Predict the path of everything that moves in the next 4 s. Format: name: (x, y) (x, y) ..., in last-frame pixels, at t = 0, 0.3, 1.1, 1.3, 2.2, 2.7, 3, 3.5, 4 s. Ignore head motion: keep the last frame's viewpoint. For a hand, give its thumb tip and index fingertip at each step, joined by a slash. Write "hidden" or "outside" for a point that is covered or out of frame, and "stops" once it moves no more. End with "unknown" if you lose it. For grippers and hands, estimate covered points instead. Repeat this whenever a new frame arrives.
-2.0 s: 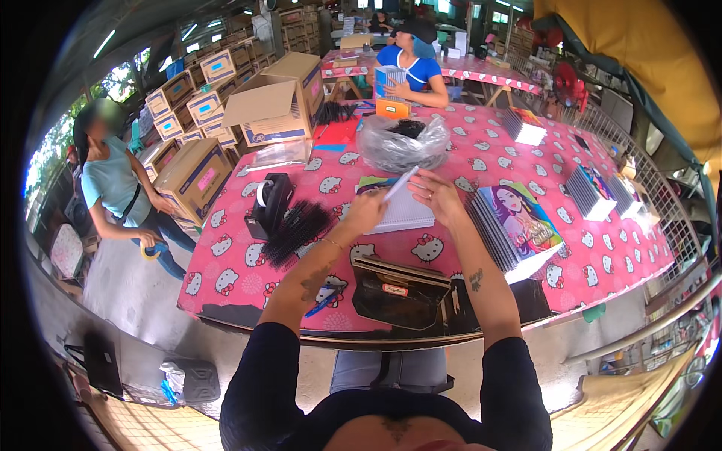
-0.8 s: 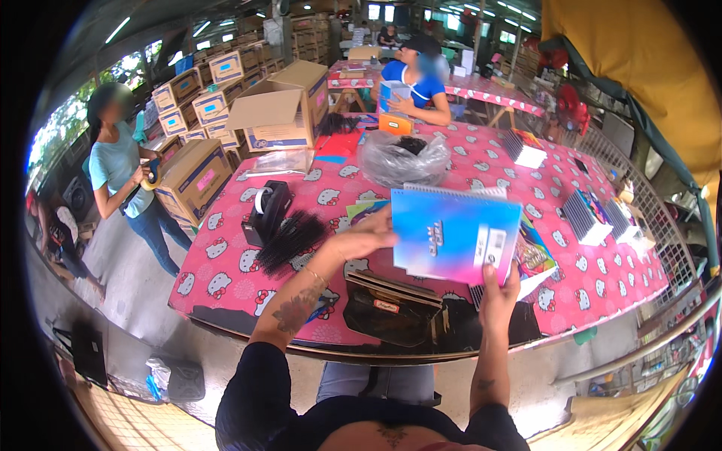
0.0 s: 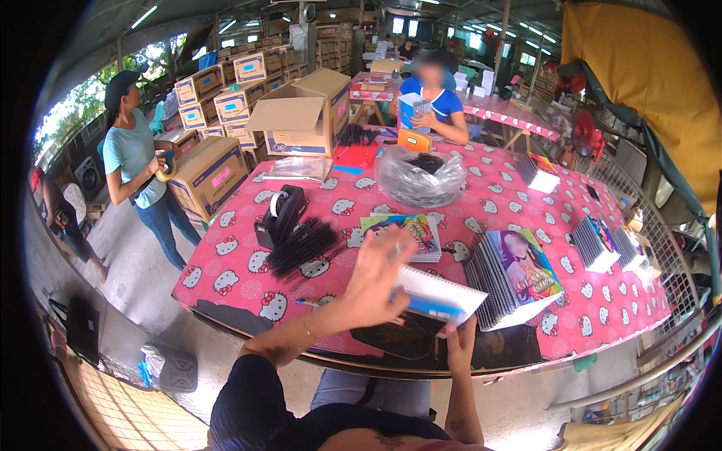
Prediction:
notebook with cartoon girl cover and blue back: (434, 298) (412, 304) (412, 302) (421, 306) (417, 306) (421, 304) (422, 310) stops
black spiral binding coil: hidden hidden (327, 262) (320, 282) (319, 286) (330, 288) (336, 288) (336, 289) (345, 284)
left hand: (411, 288)/(422, 247) (401, 306)/(392, 270) (336, 253)/(337, 241) (348, 272)/(349, 261) (370, 296)/(371, 284) (394, 298)/(380, 261) (393, 314)/(381, 272) (408, 308)/(397, 263) (411, 314)/(406, 271)
right hand: (448, 325)/(459, 306) (429, 324)/(454, 299) (410, 309)/(420, 291) (378, 298)/(379, 288) (381, 293)/(383, 289) (397, 297)/(394, 291) (402, 310)/(394, 294) (420, 310)/(415, 299) (417, 314)/(418, 291)

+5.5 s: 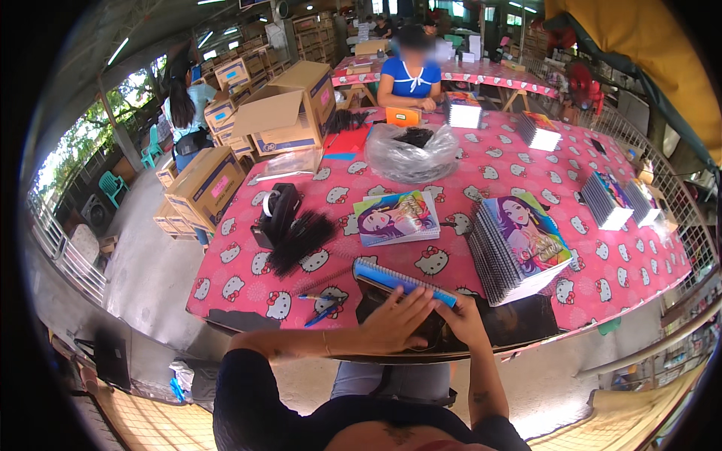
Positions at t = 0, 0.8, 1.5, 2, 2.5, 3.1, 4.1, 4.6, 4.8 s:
notebook with cartoon girl cover and blue back: (405, 283) (395, 278) (393, 279) (391, 281) (560, 208) (528, 232) stops
black spiral binding coil: (405, 277) (397, 272) (396, 274) (393, 276) (516, 238) (499, 239) (505, 240) stops
left hand: (427, 344)/(433, 303) (432, 334)/(434, 288) (427, 295)/(428, 286) (411, 299)/(422, 289) (554, 178)/(548, 138) (396, 238)/(401, 227) (403, 231)/(401, 223) (402, 223)/(395, 220) (405, 223)/(398, 220)
right hand: (434, 305)/(431, 291) (431, 299)/(437, 282) (441, 294)/(445, 291) (432, 310)/(439, 292) (583, 241)/(591, 218) (501, 268)/(509, 244) (443, 236)/(449, 228) (434, 221)/(440, 214) (435, 221)/(440, 214)

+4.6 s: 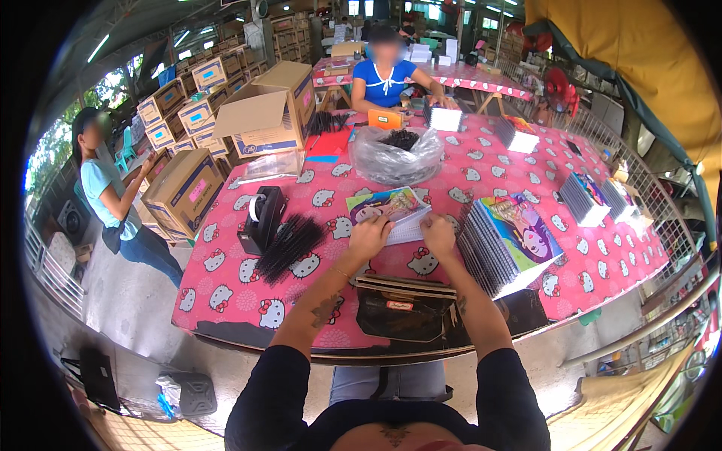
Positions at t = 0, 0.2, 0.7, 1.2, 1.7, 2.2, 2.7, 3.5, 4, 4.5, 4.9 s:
notebook with cartoon girl cover and blue back: (388, 209) (390, 208) (399, 195) (461, 280) (410, 287) (421, 286) (416, 284) (412, 288) (405, 285) stops
left hand: (393, 224)/(385, 221) (396, 223)/(388, 221) (389, 205)/(385, 196) (441, 263)/(451, 250) (419, 309)/(425, 275) (368, 291)/(362, 266) (338, 259)/(333, 255) (368, 293)/(365, 275) (349, 282)/(350, 274) (357, 284)/(355, 273) (363, 282)/(363, 271)
right hand: (422, 222)/(428, 214) (423, 221)/(428, 215) (425, 195)/(436, 180) (449, 293)/(448, 285) (425, 302)/(439, 272) (444, 290)/(448, 282) (444, 293)/(447, 287) (436, 294)/(450, 276) (373, 290)/(373, 271) (374, 280)/(377, 274) (378, 280)/(379, 275)

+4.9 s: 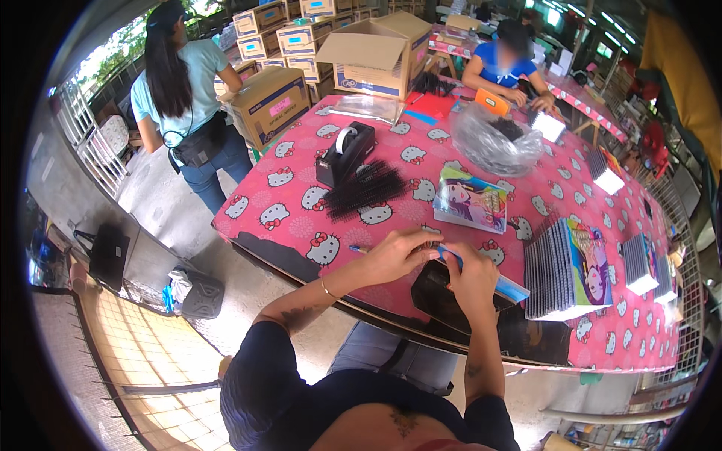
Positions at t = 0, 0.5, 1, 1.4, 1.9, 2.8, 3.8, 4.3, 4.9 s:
notebook with cartoon girl cover and blue back: (483, 273) (485, 272) (485, 271) (483, 273) (483, 275) (484, 288) (491, 299) (483, 295) (482, 294)
black spiral binding coil: (393, 244) (395, 249) (396, 247) (394, 247) (399, 248) (419, 267) (448, 276) (447, 270) (442, 266)
left hand: (434, 252)/(438, 241) (438, 251)/(437, 241) (444, 251)/(443, 239) (442, 251)/(442, 239) (456, 285)/(457, 239) (460, 331)/(472, 284) (486, 299)/(490, 277) (480, 305)/(478, 271) (458, 299)/(446, 280)
right hand: (447, 256)/(451, 251) (449, 251)/(452, 246) (451, 253)/(453, 245) (459, 260)/(457, 249) (469, 261)/(467, 253) (494, 294)/(495, 278) (504, 313)/(514, 301) (502, 308)/(506, 301) (496, 311)/(500, 300)

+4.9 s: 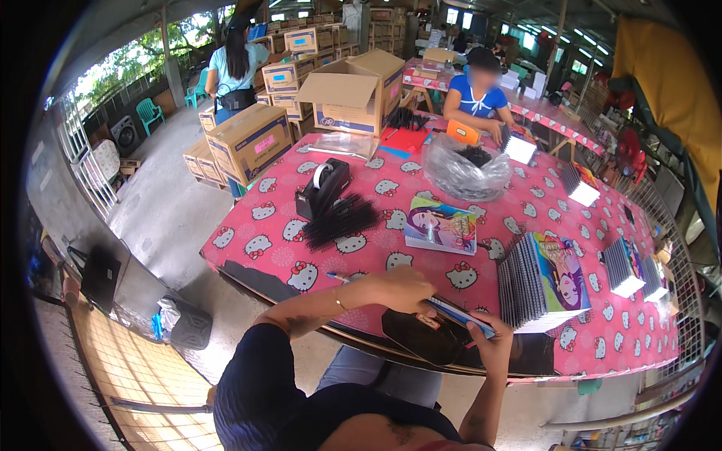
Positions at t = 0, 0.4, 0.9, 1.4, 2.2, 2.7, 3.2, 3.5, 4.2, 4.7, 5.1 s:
notebook with cartoon girl cover and blue back: (453, 311) (451, 311) (450, 311) (448, 308) (437, 299) (433, 293) (434, 287) (436, 289) (434, 286) (560, 272) (558, 275)
black spiral binding coil: (408, 284) (406, 280) (408, 281) (410, 276) (408, 278) (426, 283) (435, 283) (437, 285) (437, 282) (538, 266) (537, 273)
left hand: (430, 317)/(418, 300) (433, 302)/(429, 292) (439, 304)/(433, 295) (438, 328)/(442, 286) (435, 325)/(449, 282) (448, 323)/(462, 280) (448, 344)/(461, 304) (460, 313)/(468, 293) (451, 301)/(460, 287) (536, 281)/(551, 282) (529, 281)/(547, 268)
right hand: (469, 327)/(472, 316) (465, 325)/(468, 316) (463, 325)/(467, 316) (460, 319)/(465, 312) (454, 318)/(456, 309) (454, 319)/(452, 311) (451, 317)/(453, 304) (470, 321)/(470, 312) (485, 314)/(489, 308) (577, 310)/(585, 301) (584, 322)/(597, 313)

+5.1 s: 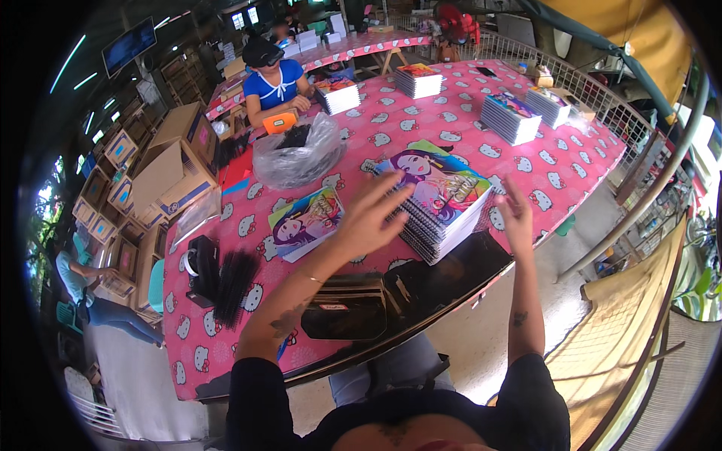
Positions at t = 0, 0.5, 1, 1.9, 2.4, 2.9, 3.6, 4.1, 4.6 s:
notebook with cartoon girl cover and blue back: (307, 221) (307, 221) (305, 212) (312, 211) (354, 259) (366, 273) (361, 276) (357, 270) (328, 289)
left hand: (403, 212)/(411, 188) (307, 245)/(306, 235) (304, 228)/(302, 223) (301, 220)/(299, 215) (315, 257)/(329, 229) (326, 270)/(345, 246) (329, 273)/(343, 257) (335, 251)/(340, 242) (279, 303)/(275, 292)
right hand: (499, 196)/(506, 178) (399, 271)/(392, 260) (347, 220)/(349, 205) (338, 202)/(331, 189) (377, 277)/(375, 263) (382, 293)/(383, 283) (376, 295)/(380, 272) (382, 292)/(383, 282) (359, 297)/(370, 271)

